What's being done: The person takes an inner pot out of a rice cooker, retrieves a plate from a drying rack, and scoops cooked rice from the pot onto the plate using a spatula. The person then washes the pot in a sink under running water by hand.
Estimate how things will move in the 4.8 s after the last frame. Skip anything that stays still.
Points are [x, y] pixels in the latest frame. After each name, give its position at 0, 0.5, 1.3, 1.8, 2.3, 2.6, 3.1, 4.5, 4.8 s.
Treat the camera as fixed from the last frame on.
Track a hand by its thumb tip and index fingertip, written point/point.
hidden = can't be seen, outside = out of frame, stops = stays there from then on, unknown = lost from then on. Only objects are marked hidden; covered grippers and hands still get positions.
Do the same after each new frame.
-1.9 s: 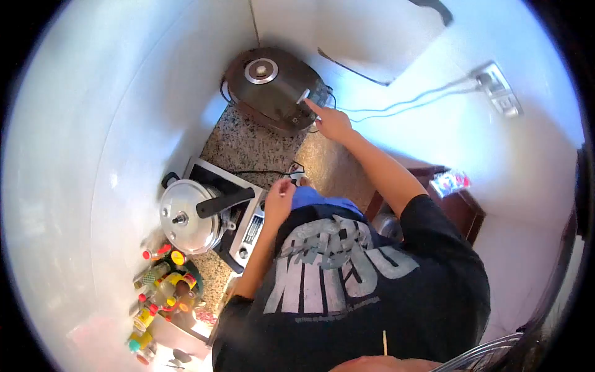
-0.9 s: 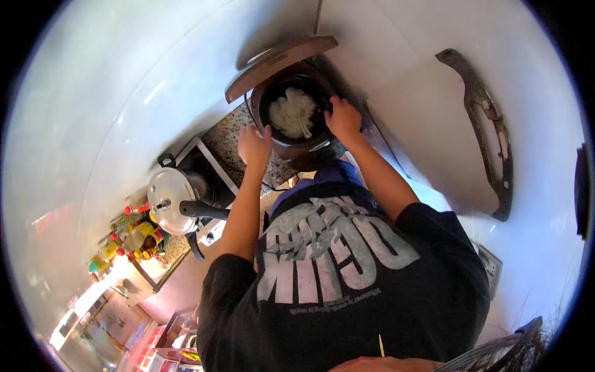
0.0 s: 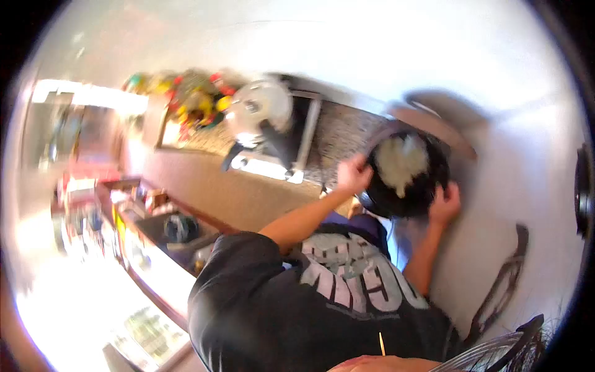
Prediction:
black and copper inner pot: [404, 173] [257, 240] [139, 250] [110, 237] [103, 225] [105, 227] [109, 226] [146, 251] [154, 263]
white plate: hidden hidden [87, 235] [87, 235] [87, 235] [87, 235] [88, 235] [131, 261] [153, 276]
cooked white rice: [402, 162] [252, 234] [141, 248] [110, 233] [103, 223] [105, 225] [110, 223] [146, 248] [155, 261]
left hand: [369, 168]/[361, 169] [235, 246]/[244, 259] [146, 261]/[153, 266] [120, 247]/[122, 247] [111, 234]/[111, 233] [106, 232]/[106, 232] [109, 221]/[108, 221] [147, 243]/[145, 241] [154, 257]/[153, 255]
right hand: [439, 184]/[442, 185] [291, 216]/[306, 229] [128, 233]/[127, 228] [100, 226]/[99, 222] [94, 218]/[96, 214] [86, 220]/[88, 220] [88, 234]/[89, 233] [127, 248]/[127, 250] [146, 264]/[147, 267]

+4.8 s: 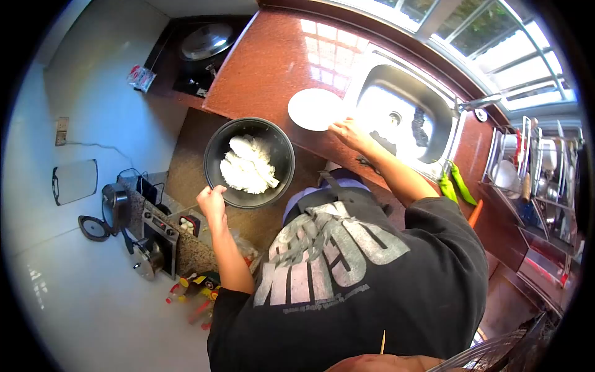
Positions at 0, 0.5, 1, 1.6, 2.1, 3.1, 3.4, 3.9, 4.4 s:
black and copper inner pot: [249, 163] [231, 104] [243, 83] [241, 84] [245, 83] [238, 89] [235, 90] [243, 83] [252, 80]
white plate: [316, 109] [307, 95] [310, 90] stops
white rice spatula: [252, 161] [252, 161] [252, 161] [248, 88] [269, 84] [257, 102] [249, 103] [240, 91] [262, 87]
cooked white rice: [247, 167] [225, 99] [223, 70] [213, 70] [219, 63] [208, 61] [205, 62] [216, 69] [232, 63]
left hand: [220, 188]/[219, 191] [199, 117]/[199, 119] [209, 84]/[204, 87] [209, 86]/[205, 90] [215, 85]/[208, 85] [222, 113]/[216, 94] [221, 116]/[211, 97] [226, 112]/[212, 94] [234, 106]/[221, 89]
right hand: [336, 131]/[331, 127] [322, 119]/[320, 115] [257, 92]/[270, 88] [249, 109]/[254, 108] [275, 84]/[277, 87] [265, 96]/[274, 99] [259, 96]/[268, 100] [242, 87]/[250, 92] [269, 86]/[276, 95]

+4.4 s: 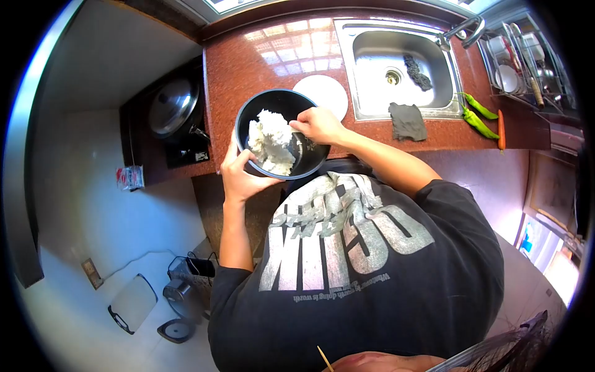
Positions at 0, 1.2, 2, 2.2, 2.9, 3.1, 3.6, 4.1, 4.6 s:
black and copper inner pot: [282, 134] [266, 118] [253, 111] [245, 118] [259, 127] [272, 129] [277, 136] [265, 125] [251, 115]
white rice spatula: [282, 128] [306, 121] [325, 101] [322, 109] [267, 98] [261, 105] [285, 141] [282, 126] [318, 83]
cooked white rice: [271, 140] [284, 112] [323, 83] [326, 87] [326, 87] [326, 87] [326, 87] [326, 87] [315, 91]
left hand: [282, 172]/[254, 163] [270, 154]/[244, 146] [257, 148]/[230, 145] [253, 152]/[226, 149] [256, 164]/[234, 157] [264, 169]/[240, 155] [272, 176]/[251, 166] [262, 164]/[241, 153] [253, 151]/[232, 145]
right hand: [292, 126]/[301, 128] [322, 120]/[330, 124] [344, 109]/[346, 107] [345, 118]/[338, 109] [303, 107]/[289, 96] [288, 105]/[278, 97] [301, 137]/[297, 134] [311, 131]/[303, 127] [351, 95]/[343, 85]

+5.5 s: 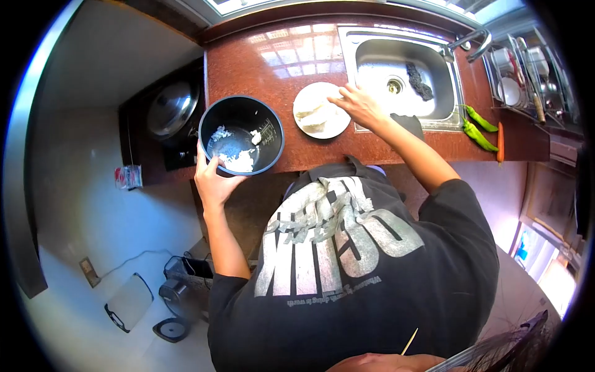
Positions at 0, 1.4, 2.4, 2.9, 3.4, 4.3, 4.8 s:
black and copper inner pot: [242, 135] [258, 135] [268, 128] [282, 127] [242, 125] [243, 127] [247, 129]
white rice spatula: [315, 107] [269, 116] [268, 154] [258, 135] [303, 100] [322, 124] [326, 114]
left hand: [245, 170]/[223, 166] [257, 178]/[237, 176] [279, 168]/[259, 167] [292, 170]/[268, 169] [258, 161]/[236, 164] [257, 161]/[232, 162] [260, 164]/[238, 165]
right hand: [343, 102]/[330, 95] [295, 123]/[285, 114] [287, 151]/[283, 154] [277, 136]/[272, 141] [332, 113]/[326, 107] [357, 131]/[345, 119] [361, 122]/[355, 110]

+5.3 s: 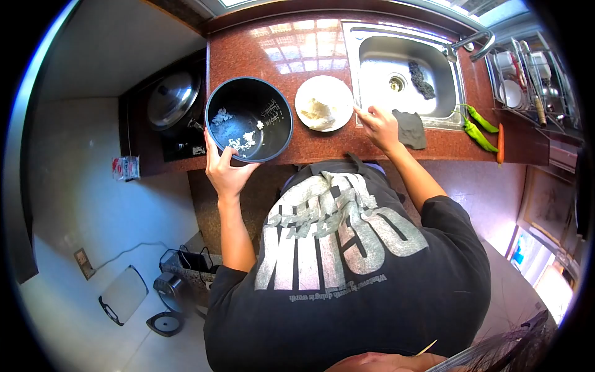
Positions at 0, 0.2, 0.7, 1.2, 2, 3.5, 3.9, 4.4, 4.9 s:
black and copper inner pot: [248, 120] [248, 120] [253, 122] [275, 123] [278, 120] [293, 121] [294, 122] [303, 123] [309, 126]
white rice spatula: [328, 110] [329, 110] [330, 102] [254, 101] [283, 76] [293, 110] [302, 95] [289, 115] [293, 125]
left hand: [258, 155]/[236, 156] [259, 156]/[236, 156] [259, 160]/[237, 159] [279, 171]/[255, 169] [281, 169]/[254, 168] [289, 171]/[263, 168] [289, 176]/[263, 171] [290, 178]/[269, 170] [294, 181]/[272, 172]
right hand: [362, 118]/[355, 108] [365, 118]/[356, 107] [362, 116]/[355, 106] [285, 122]/[272, 108] [306, 105]/[299, 88] [330, 121]/[317, 107] [341, 106]/[336, 99] [327, 122]/[325, 114] [327, 130]/[321, 124]

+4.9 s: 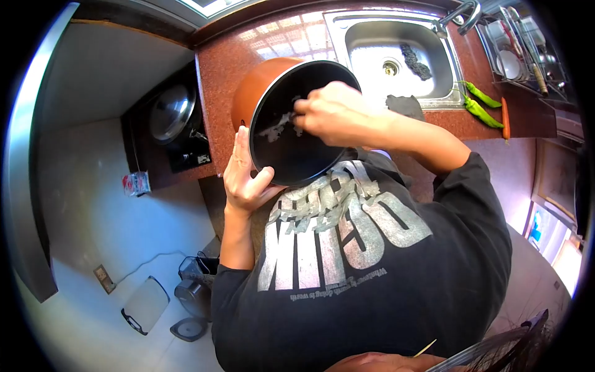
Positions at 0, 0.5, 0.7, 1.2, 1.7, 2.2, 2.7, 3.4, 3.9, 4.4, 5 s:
black and copper inner pot: [297, 122] [293, 121] [289, 121] [287, 117] [283, 116] [280, 114] [265, 117] [249, 123] [233, 126] [227, 128] [224, 128]
white rice spatula: [281, 124] [283, 120] [280, 95] [282, 109] [288, 120] [268, 138] [291, 98] [323, 100] [329, 87] [335, 92] [337, 81]
left hand: [289, 178]/[266, 171] [287, 177]/[263, 170] [285, 175]/[262, 169] [283, 169]/[259, 164] [286, 167]/[260, 163] [284, 161]/[261, 157] [269, 158]/[244, 155] [255, 159]/[233, 159] [243, 160]/[225, 164] [241, 159]/[225, 164] [249, 156]/[204, 157]
right hand: [315, 123]/[308, 119] [321, 121]/[312, 115] [319, 104]/[307, 97] [320, 106]/[306, 100] [322, 133]/[318, 124] [289, 138]/[286, 134] [326, 104]/[316, 103] [357, 109]/[345, 97] [353, 105]/[350, 95] [357, 106]/[355, 100] [357, 104]/[355, 94]

